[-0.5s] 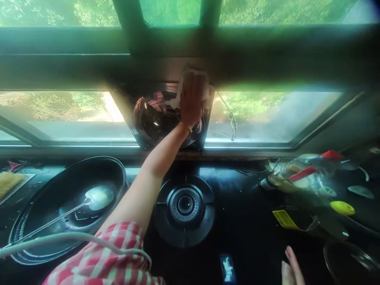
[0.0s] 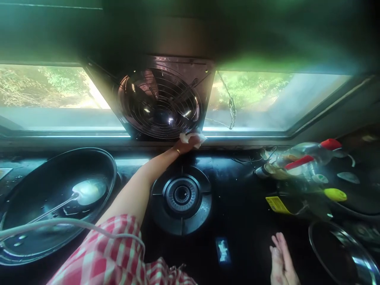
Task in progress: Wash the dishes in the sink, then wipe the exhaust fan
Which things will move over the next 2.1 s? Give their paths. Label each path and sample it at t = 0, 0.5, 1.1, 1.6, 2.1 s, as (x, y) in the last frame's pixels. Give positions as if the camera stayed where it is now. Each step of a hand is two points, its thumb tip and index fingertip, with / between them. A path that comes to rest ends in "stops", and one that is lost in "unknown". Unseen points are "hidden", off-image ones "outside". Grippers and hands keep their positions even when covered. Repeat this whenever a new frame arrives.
white cleaning wipe: (162, 111) (145, 141) (154, 139) (175, 155) (160, 142)
right hand: (275, 244)/(278, 235) (263, 234)/(267, 222) (252, 228)/(256, 215) (253, 231)/(257, 220) (247, 231)/(252, 218)

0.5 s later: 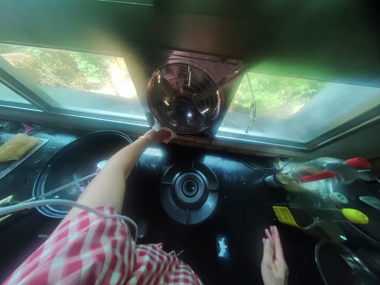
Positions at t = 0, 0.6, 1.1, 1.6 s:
white cleaning wipe: (163, 131) (172, 131) (189, 148) (177, 134)
left hand: (166, 139)/(172, 139) (180, 135)/(180, 128) (192, 143)/(193, 143) (182, 134)/(185, 132)
right hand: (269, 237)/(273, 228) (258, 230)/(262, 220) (258, 233)/(263, 224) (252, 231)/(257, 222)

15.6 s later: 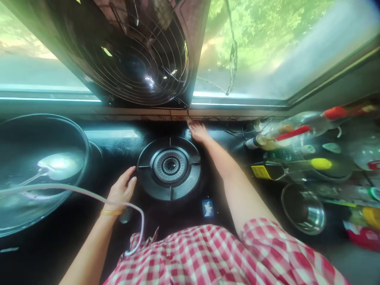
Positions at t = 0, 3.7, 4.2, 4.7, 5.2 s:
white cleaning wipe: (191, 123) hidden (243, 162) (240, 137) (231, 142)
black power cord with plug: (242, 133) (272, 101) (252, 121) (224, 143) (226, 147)
left hand: (134, 179)/(133, 169) (261, 99)/(254, 105) (246, 121)/(242, 121) (217, 147)/(215, 149) (229, 149)/(228, 142)

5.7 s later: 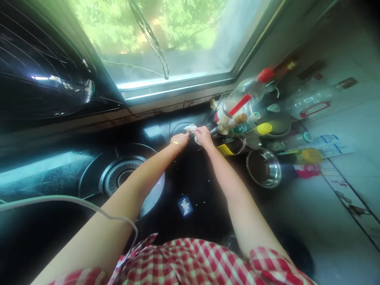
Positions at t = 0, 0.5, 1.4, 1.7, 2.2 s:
white cleaning wipe: (192, 130) (197, 130) (208, 117) (208, 137) (209, 114)
black power cord with plug: (189, 135) (192, 134) (174, 116) (181, 143) (183, 154)
left hand: (189, 138)/(188, 135) (188, 138)/(189, 132) (167, 120)/(168, 118) (178, 152)/(173, 136) (176, 157)/(172, 155)
right hand: (195, 132)/(192, 131) (200, 132)/(196, 132) (203, 119)/(205, 117) (205, 141)/(206, 135) (203, 118)/(207, 111)

